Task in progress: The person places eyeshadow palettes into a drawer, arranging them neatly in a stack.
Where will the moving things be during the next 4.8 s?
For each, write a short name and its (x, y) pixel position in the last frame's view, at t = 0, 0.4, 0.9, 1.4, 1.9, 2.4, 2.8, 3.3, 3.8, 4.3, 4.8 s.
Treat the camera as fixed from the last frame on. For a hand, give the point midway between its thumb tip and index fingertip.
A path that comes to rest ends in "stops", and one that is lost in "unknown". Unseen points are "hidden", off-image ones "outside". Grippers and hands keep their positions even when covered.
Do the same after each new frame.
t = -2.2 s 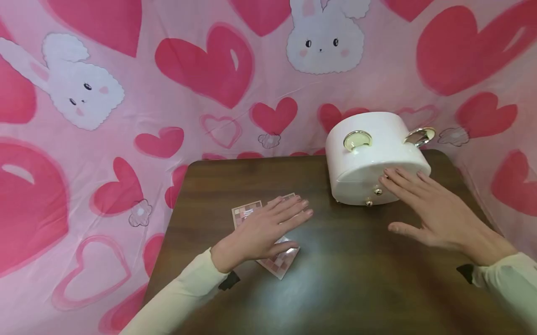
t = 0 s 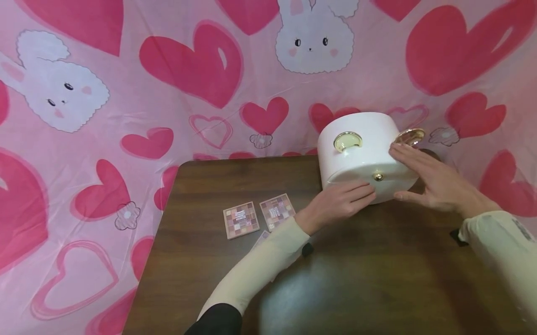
white drawer with gold knob: (374, 174) (374, 174) (374, 173) (375, 172) (377, 175) (378, 181) (380, 187) (381, 192) stops
left hand: (373, 197) (384, 188) (386, 183) (389, 179) (393, 189) (397, 205) (397, 216) (399, 229) (403, 236) stops

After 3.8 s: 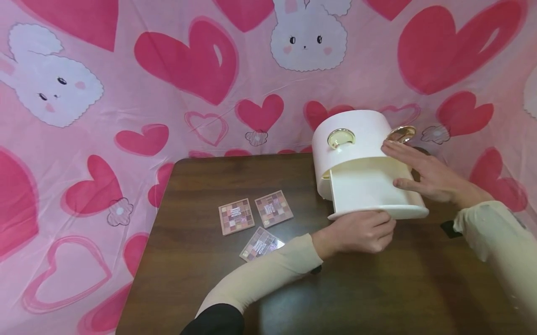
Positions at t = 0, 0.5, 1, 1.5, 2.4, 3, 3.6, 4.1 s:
left hand: (394, 230) (394, 230) (394, 229) (397, 235) (319, 232) (273, 242) (259, 251) (259, 251)

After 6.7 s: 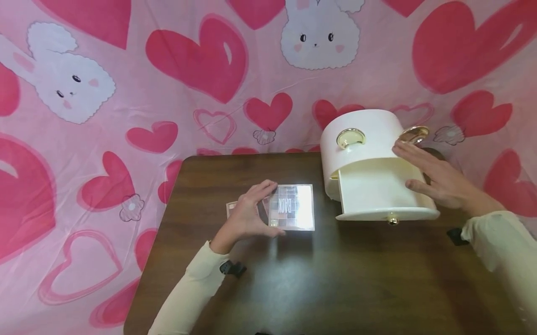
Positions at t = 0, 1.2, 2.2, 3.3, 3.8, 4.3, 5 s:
square eyeshadow palette: (291, 207) (352, 182) (382, 182) (369, 189) (370, 189) (367, 193) (367, 193)
left hand: (281, 209) (340, 182) (378, 180) (370, 193) (370, 193) (367, 192) (316, 185)

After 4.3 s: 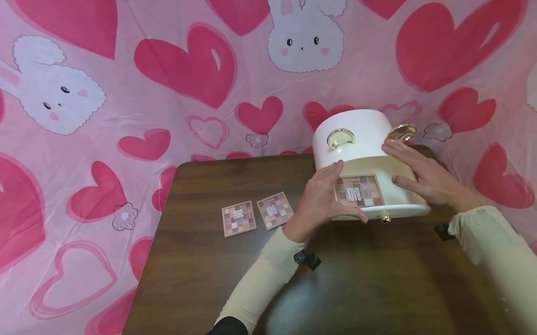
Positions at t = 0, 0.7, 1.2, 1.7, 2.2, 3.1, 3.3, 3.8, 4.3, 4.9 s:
square eyeshadow palette: (275, 210) (275, 210) (275, 210) (275, 210) (275, 209) (278, 203) (280, 200) (282, 196) (292, 191) (317, 184)
left hand: (357, 191) (308, 186) (283, 201) (270, 212) (268, 214) (266, 205) (268, 203) (270, 199) (278, 194) (301, 185)

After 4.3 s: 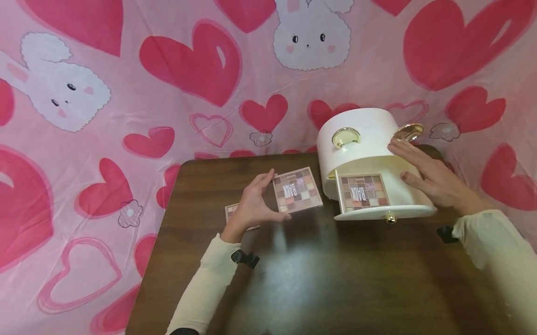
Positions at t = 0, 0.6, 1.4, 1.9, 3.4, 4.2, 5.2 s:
square eyeshadow palette: (297, 191) (322, 184) (347, 180) (365, 183) (370, 190) stops
left hand: (282, 193) (305, 185) (331, 177) (352, 180) (369, 189) (340, 183) (251, 204)

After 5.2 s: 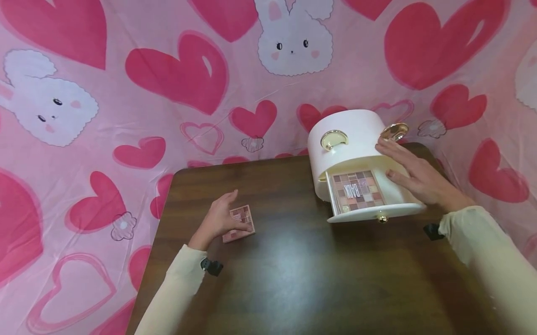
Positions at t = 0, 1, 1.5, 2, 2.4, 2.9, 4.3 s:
square eyeshadow palette: (237, 223) (238, 223) (243, 215) (248, 204) (263, 199) (281, 194) (344, 184)
left hand: (243, 210) (227, 228) (230, 218) (235, 206) (250, 202) (267, 197) (328, 182)

